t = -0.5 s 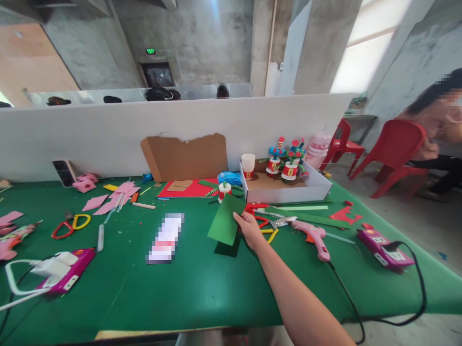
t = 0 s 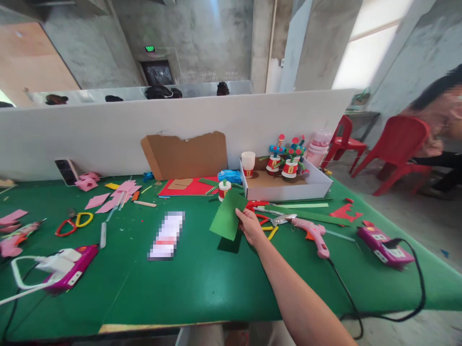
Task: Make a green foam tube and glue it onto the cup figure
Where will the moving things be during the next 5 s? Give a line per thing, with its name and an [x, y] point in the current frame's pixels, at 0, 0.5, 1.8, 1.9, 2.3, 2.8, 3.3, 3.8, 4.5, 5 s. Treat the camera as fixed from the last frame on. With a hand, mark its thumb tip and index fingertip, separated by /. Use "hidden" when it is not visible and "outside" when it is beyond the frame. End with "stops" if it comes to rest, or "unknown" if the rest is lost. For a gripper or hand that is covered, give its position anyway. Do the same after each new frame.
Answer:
green foam sheet: [228, 214] [229, 214] [225, 216] [225, 216] [222, 215] [219, 209] [224, 210] [226, 210] [226, 213] [222, 210]
right hand: [233, 209]/[232, 213] [234, 208]/[234, 212] [237, 212]/[229, 208] [238, 212]/[230, 209] [237, 212]/[227, 212] [235, 207]/[232, 207] [233, 205]/[236, 217] [230, 209]/[235, 216] [227, 217]/[229, 212] [231, 210]/[231, 213]

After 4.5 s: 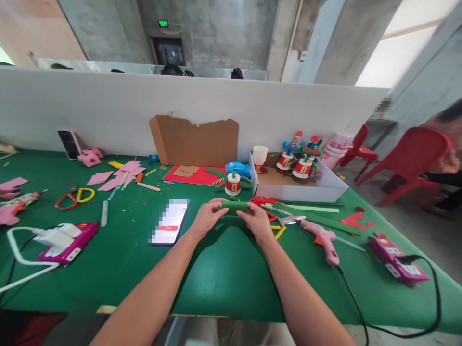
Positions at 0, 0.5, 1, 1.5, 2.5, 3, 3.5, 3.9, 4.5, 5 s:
green foam sheet: [235, 207] [231, 203] [232, 205] [228, 205] [231, 216] [231, 215] [233, 216] [229, 207] [239, 209] [237, 212]
left hand: [230, 209]/[228, 212] [227, 205]/[228, 206] [228, 207]/[224, 215] [222, 204]/[219, 206] [228, 213]/[229, 211] [228, 214]/[230, 207] [226, 215]/[226, 220] [222, 209]/[224, 208] [225, 217]/[234, 216] [226, 209]/[229, 198]
right hand: [236, 211]/[238, 206] [241, 205]/[240, 208] [241, 206]/[241, 207] [250, 203]/[247, 193] [236, 216]/[235, 211] [239, 214]/[239, 216] [239, 216]/[237, 216] [243, 204]/[242, 202] [239, 205]/[238, 204] [236, 210]/[235, 211]

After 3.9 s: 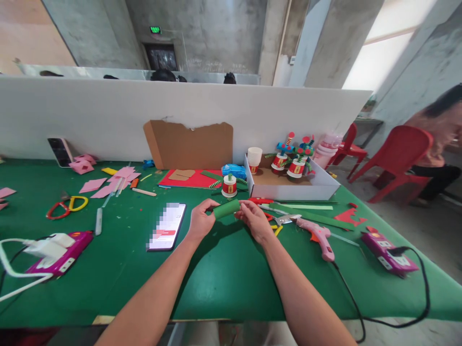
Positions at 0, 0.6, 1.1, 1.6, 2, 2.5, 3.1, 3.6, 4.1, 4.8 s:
green foam sheet: [226, 209] [236, 209] [234, 213] [232, 213] [234, 211] [226, 204] [228, 206] [233, 208] stops
left hand: [219, 210]/[221, 209] [222, 218]/[232, 217] [223, 210]/[225, 200] [230, 219]/[225, 211] [228, 213]/[220, 220] [223, 204]/[215, 212] [225, 207]/[221, 207] [224, 207]/[223, 217] [221, 203]/[220, 212] [227, 207]/[223, 214]
right hand: [240, 205]/[239, 203] [236, 206]/[235, 205] [233, 211]/[232, 212] [230, 215]/[231, 216] [241, 200]/[235, 206] [239, 205]/[236, 208] [238, 205]/[235, 210] [242, 201]/[242, 207] [242, 201]/[239, 210] [235, 207]/[241, 213]

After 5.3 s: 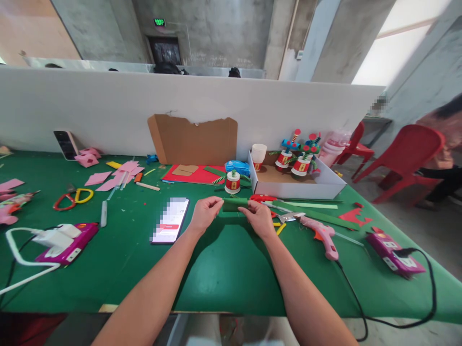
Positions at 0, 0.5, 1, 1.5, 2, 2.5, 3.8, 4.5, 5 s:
left hand: [224, 200]/[224, 207] [224, 197]/[223, 208] [225, 199]/[222, 206] [224, 198]/[220, 206] [223, 199]/[219, 206] [227, 203]/[228, 205] [223, 212]/[224, 214] [221, 211]/[227, 212] [220, 215]/[221, 221]
right hand: [238, 207]/[248, 214] [239, 203]/[248, 215] [236, 205]/[244, 216] [236, 206]/[239, 208] [236, 206]/[238, 209] [242, 203]/[245, 202] [240, 203]/[240, 205] [243, 208]/[242, 208] [242, 213]/[241, 214]

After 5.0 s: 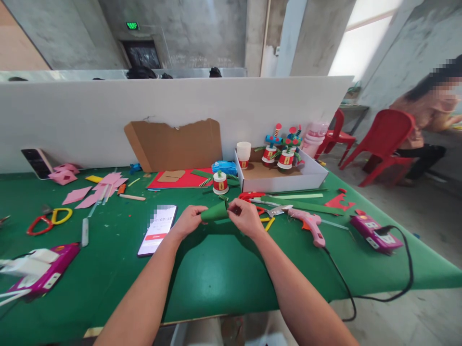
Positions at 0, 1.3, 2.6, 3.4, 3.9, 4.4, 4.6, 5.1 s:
green foam sheet: [215, 212] [217, 216] [222, 224] [218, 229] [220, 236] [214, 225] [212, 222] [209, 210]
left hand: [208, 217]/[210, 223] [215, 221]/[220, 222] [215, 205]/[208, 215] [217, 214]/[212, 220] [220, 220]/[211, 225] [212, 211]/[207, 215] [208, 208]/[208, 208] [208, 201]/[199, 208]
right hand: [229, 212]/[229, 214] [228, 209]/[231, 211] [232, 196]/[235, 203] [229, 198]/[231, 205] [225, 207]/[228, 212] [233, 200]/[234, 203] [226, 212]/[224, 190] [214, 218]/[216, 222]

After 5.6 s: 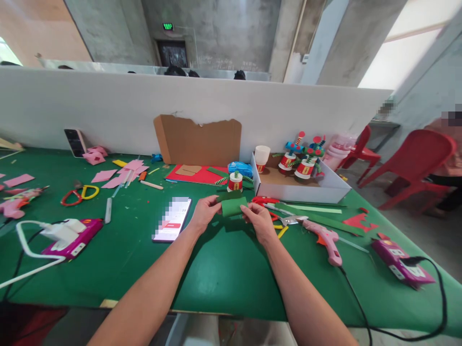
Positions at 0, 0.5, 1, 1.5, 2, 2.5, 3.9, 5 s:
green foam sheet: [232, 206] [235, 208] [238, 207] [242, 206] [241, 201] [238, 201] [245, 204] [233, 201]
left hand: [226, 203]/[224, 205] [226, 203]/[233, 200] [224, 205]/[235, 201] [226, 206]/[236, 204] [220, 198]/[226, 198] [234, 207]/[226, 219] [215, 196]/[224, 190] [222, 207]/[225, 206]
right hand: [240, 205]/[246, 214] [243, 204]/[241, 210] [246, 202]/[247, 209] [250, 198]/[249, 205] [249, 199]/[249, 205] [246, 201]/[246, 204] [248, 207]/[248, 206] [253, 195]/[244, 195]

